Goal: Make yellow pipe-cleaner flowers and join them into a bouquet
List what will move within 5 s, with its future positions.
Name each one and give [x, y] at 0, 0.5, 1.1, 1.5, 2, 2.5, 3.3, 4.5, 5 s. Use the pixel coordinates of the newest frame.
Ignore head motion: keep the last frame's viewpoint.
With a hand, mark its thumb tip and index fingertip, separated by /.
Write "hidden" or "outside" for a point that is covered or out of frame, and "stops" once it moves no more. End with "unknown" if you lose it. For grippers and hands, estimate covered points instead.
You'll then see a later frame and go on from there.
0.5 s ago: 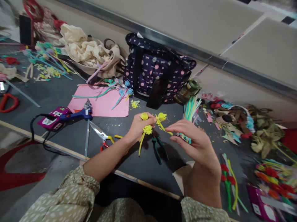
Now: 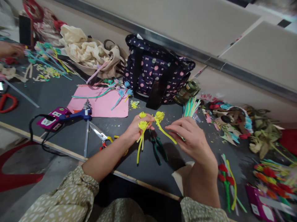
bunch of yellow pipe-cleaner flowers: [148, 124] [148, 124] [149, 125] [154, 130] [161, 144] [153, 121] [166, 121] [170, 121] [164, 116]
left hand: [155, 119]/[152, 120] [156, 120]/[153, 122] [157, 122]/[153, 124] [161, 129]/[159, 129] [166, 144]/[165, 147] [158, 120]/[154, 119] [165, 129]/[163, 127] [164, 130]/[160, 127] [163, 127]/[159, 124]
right hand: [172, 132]/[166, 129] [166, 135]/[157, 134] [164, 133]/[156, 130] [167, 131]/[163, 130] [166, 127]/[167, 131] [169, 117]/[165, 115] [175, 115]/[172, 116] [174, 119]/[170, 123] [165, 124]/[162, 123]

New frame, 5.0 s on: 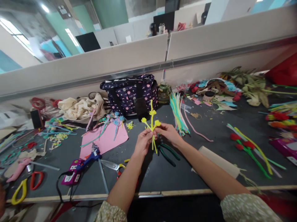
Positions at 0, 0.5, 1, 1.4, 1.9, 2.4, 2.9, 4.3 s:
bunch of yellow pipe-cleaner flowers: [152, 123] [157, 126] [153, 132] [151, 135] [154, 139] stops
left hand: [155, 132]/[153, 131] [152, 131]/[148, 128] [148, 129]/[150, 131] [149, 130]/[151, 130] [155, 133]/[158, 136] [158, 133]/[159, 138] [160, 134]/[160, 138] [157, 132]/[159, 136]
right hand: [155, 129]/[154, 129] [159, 130]/[160, 131] [156, 138]/[158, 137] [154, 141]/[153, 142] [158, 132]/[159, 134] stops

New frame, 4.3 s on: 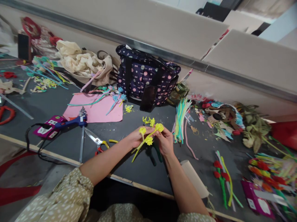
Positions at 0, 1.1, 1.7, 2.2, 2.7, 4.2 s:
bunch of yellow pipe-cleaner flowers: [149, 134] [151, 135] [152, 134] [156, 132] [155, 136] [158, 131]
left hand: [156, 129]/[155, 134] [157, 133]/[154, 135] [158, 131]/[154, 132] [157, 131]/[154, 132] [155, 133]/[155, 135] [156, 134]/[157, 125]
right hand: [156, 131]/[156, 130] [157, 131]/[157, 131] [157, 130]/[157, 131] [158, 130]/[157, 130] [158, 132]/[158, 132] [163, 130]/[162, 132]

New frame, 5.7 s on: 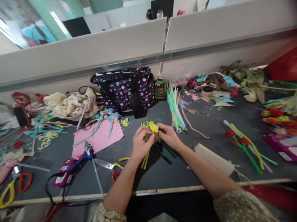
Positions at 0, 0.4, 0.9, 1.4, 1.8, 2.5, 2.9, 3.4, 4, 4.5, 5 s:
bunch of yellow pipe-cleaner flowers: [153, 133] [155, 136] [156, 135] [152, 138] [152, 138] [153, 141] [152, 138] [153, 137] [149, 136] [145, 134] [145, 134]
left hand: [153, 135]/[152, 136] [148, 130]/[149, 128] [161, 137]/[160, 140] [157, 136]/[158, 139] [157, 139]/[155, 140] [158, 140]/[156, 141] [155, 136]/[152, 138] [153, 134]/[152, 139] [152, 133]/[150, 133] [144, 129]/[140, 130] [145, 129]/[142, 129]
right hand: [155, 131]/[155, 134] [158, 132]/[156, 131] [161, 129]/[160, 129] [157, 132]/[158, 134] [157, 134]/[158, 136] [157, 136]/[157, 138] [154, 134]/[154, 135] [154, 132]/[155, 136] [155, 131]/[154, 131] [161, 122]/[156, 120] [155, 131]/[155, 130]

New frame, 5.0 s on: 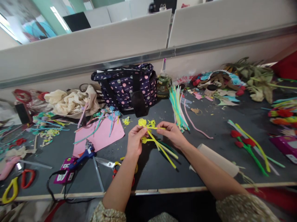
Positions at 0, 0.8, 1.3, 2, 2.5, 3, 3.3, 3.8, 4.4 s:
bunch of yellow pipe-cleaner flowers: [147, 133] [152, 135] [163, 130] [158, 128] stops
left hand: [147, 128]/[144, 128] [153, 131]/[151, 129] [157, 134]/[157, 134] [161, 135]/[157, 134] [156, 134]/[156, 131] [157, 135]/[157, 138] [158, 136]/[157, 138] [158, 135]/[158, 138] [152, 137]/[156, 131]
right hand: [157, 130]/[157, 130] [154, 135]/[155, 135] [164, 123]/[166, 124] [160, 126]/[162, 128] [160, 128]/[158, 127] [160, 133]/[160, 132] [162, 131]/[162, 132] [162, 131]/[162, 131] [162, 130]/[162, 128]

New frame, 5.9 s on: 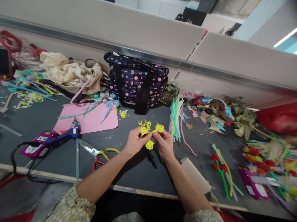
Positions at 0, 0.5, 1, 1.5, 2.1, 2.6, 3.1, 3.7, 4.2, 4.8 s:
right hand: [154, 133]/[154, 133] [154, 134]/[154, 135] [153, 133]/[154, 136] [160, 128]/[162, 132] [155, 131]/[156, 134] stops

